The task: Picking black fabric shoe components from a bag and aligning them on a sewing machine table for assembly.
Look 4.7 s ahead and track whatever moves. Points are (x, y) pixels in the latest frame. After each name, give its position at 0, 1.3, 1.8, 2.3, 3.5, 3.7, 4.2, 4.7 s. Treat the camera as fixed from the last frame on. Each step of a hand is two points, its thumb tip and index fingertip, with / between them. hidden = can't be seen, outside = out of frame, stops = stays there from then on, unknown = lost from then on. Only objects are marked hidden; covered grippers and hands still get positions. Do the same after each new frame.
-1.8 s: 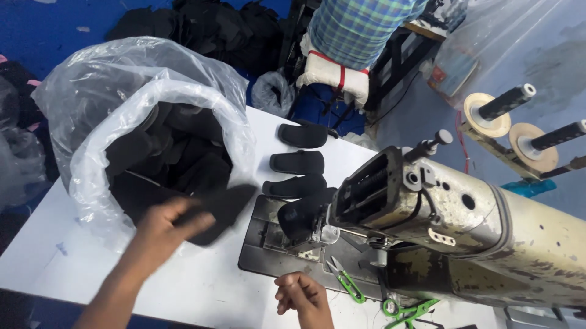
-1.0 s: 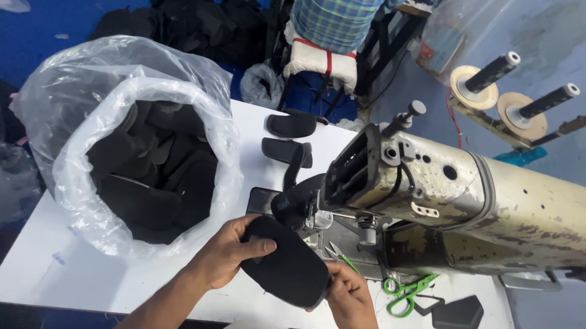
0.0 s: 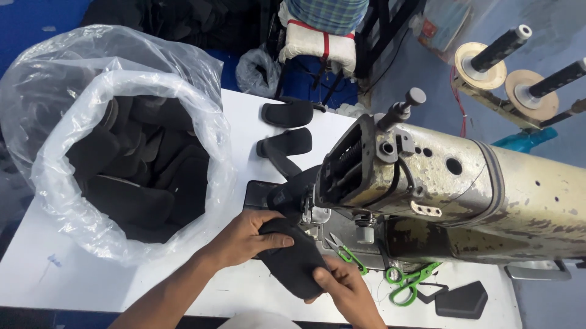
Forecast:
black fabric shoe piece: (293, 258) (288, 210) (281, 192) (267, 212) (285, 204) (294, 194) stops
left hand: (291, 242)/(292, 236) (301, 192)/(303, 186) (283, 180)/(285, 169) (255, 215)/(261, 205) (281, 222)/(278, 221) (281, 193)/(274, 189) (197, 208)/(182, 180) (200, 213)/(182, 198)
right hand: (317, 268)/(306, 268) (290, 234)/(281, 237) (295, 226)/(283, 233) (298, 228)/(287, 233) (296, 243)/(292, 253) (282, 252)/(278, 258) (293, 267)/(288, 269) (287, 269)/(283, 272)

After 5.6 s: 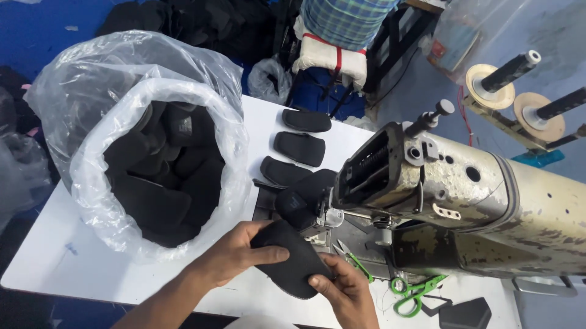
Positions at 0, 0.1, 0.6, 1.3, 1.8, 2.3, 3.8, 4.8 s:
black fabric shoe piece: (290, 259) (294, 256) (313, 236) (310, 223) (311, 197) (295, 191) (302, 201) (311, 187)
left hand: (280, 250)/(289, 231) (287, 249)/(296, 236) (307, 225)/(305, 221) (311, 199)/(305, 199) (319, 181)/(316, 176) (291, 183)/(292, 174) (297, 217)/(296, 216) (169, 216)/(148, 187)
right hand: (315, 277)/(313, 257) (320, 276)/(315, 260) (330, 255)/(322, 262) (318, 236)/(307, 245) (305, 222)/(294, 227) (318, 221)/(307, 230) (312, 237)/(306, 241) (294, 264)/(289, 267)

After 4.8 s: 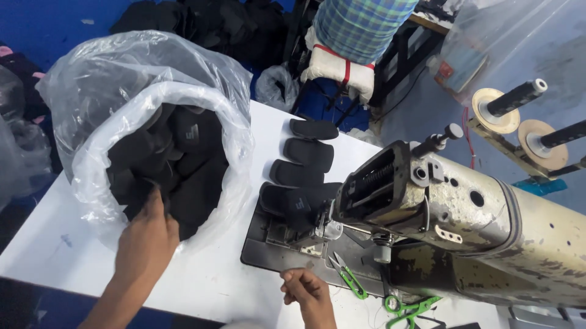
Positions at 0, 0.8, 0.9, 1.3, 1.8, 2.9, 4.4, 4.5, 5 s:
black fabric shoe piece: (145, 196) (302, 283) (302, 282) (317, 263) (323, 242) (337, 208) (317, 216) (317, 213) (325, 209)
left hand: (170, 218)/(152, 187) (291, 269)/(292, 261) (294, 271)/(293, 263) (312, 262)/(305, 249) (316, 223)/(312, 226) (330, 193)/(329, 189) (306, 232)/(306, 226) (307, 229)/(309, 223) (294, 198)/(286, 192)
right hand: (292, 276)/(286, 279) (336, 288)/(327, 286) (334, 287)/(327, 285) (324, 282)/(320, 284) (329, 257)/(320, 262) (315, 234)/(301, 238) (322, 250)/(315, 258) (324, 246)/(317, 257) (306, 249)/(300, 251)

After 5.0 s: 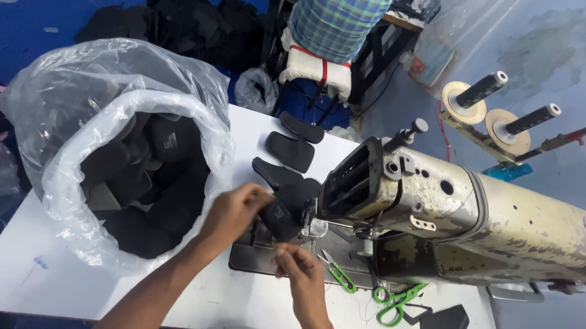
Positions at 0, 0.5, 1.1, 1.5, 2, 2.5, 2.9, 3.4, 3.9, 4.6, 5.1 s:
black fabric shoe piece: (287, 210) (300, 183) stops
black fabric shoe piece: (181, 203) (180, 220) (244, 275) (272, 270) (292, 245) (285, 242) (287, 238) (290, 220) (279, 206) (268, 242) (281, 226)
left hand: (267, 201)/(259, 195) (180, 234)/(161, 223) (190, 273)/(229, 236) (265, 256)/(272, 244) (290, 226)/(291, 224) (290, 221)/(295, 216) (294, 216)/(298, 211) (301, 204)/(304, 200) (281, 194)/(282, 186) (256, 252)/(263, 241) (276, 245)/(277, 240)
right hand: (282, 251)/(277, 253) (273, 276)/(268, 277) (292, 279)/(267, 275) (297, 293)/(291, 279) (309, 257)/(294, 264) (298, 252)/(279, 265) (296, 251)/(278, 261) (286, 242)/(272, 246) (290, 236)/(276, 243) (297, 241)/(287, 246) (295, 261)/(288, 267)

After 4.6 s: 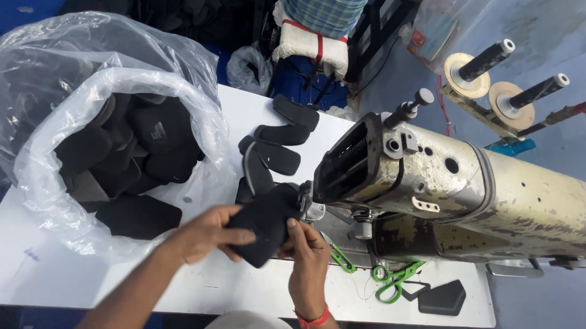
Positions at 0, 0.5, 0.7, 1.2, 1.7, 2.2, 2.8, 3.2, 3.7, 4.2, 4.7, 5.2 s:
black fabric shoe piece: (264, 225) (277, 208) (280, 203) (287, 190) stops
black fabric shoe piece: (138, 216) (138, 216) (138, 216) (138, 216) (144, 212) (170, 228) (264, 263) (281, 247) (288, 258) (290, 222) (289, 224) (293, 205)
left hand: (252, 235)/(260, 224) (272, 228)/(274, 223) (275, 221)/(277, 218) (280, 186)/(278, 185) (163, 222)/(126, 195) (171, 234)/(163, 214) (226, 233)/(237, 214) (262, 239)/(267, 227) (280, 257)/(281, 247) (288, 205)/(291, 202) (290, 206)/(292, 200) (298, 191)/(301, 185)
right hand: (294, 223)/(284, 229) (292, 243)/(286, 249) (297, 232)/(290, 245) (274, 244)/(267, 248) (277, 257)/(271, 263) (279, 259)/(264, 267) (295, 278)/(295, 257) (307, 278)/(306, 251) (312, 268)/(302, 272) (304, 240)/(296, 247) (297, 239)/(283, 248) (285, 231)/(272, 236)

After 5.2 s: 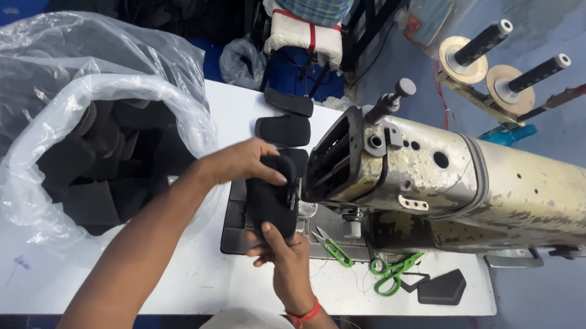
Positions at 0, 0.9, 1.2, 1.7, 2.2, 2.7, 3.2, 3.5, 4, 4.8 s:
black fabric shoe piece: (272, 199) (247, 201) (253, 224) (262, 206) (265, 190) (270, 182) stops
black fabric shoe piece: (172, 163) (172, 163) (172, 163) (172, 163) (172, 163) (168, 161) (220, 247) (259, 234) (276, 230) (272, 212)
left hand: (281, 185)/(285, 178) (240, 200)/(245, 187) (246, 241)/(254, 234) (260, 218)/(264, 216) (264, 204)/(263, 202) (184, 168)/(152, 146) (206, 250)/(215, 226) (246, 228)/(250, 217) (275, 205)/(276, 207) (283, 182)/(285, 180)
right hand: (268, 225)/(256, 231) (283, 215)/(270, 225) (287, 220)/(277, 220) (279, 238)/(275, 240) (278, 225)/(273, 237) (267, 240)/(260, 245) (258, 258)/(265, 229) (283, 251)/(284, 242) (298, 239)/(288, 241) (282, 228)/(271, 237)

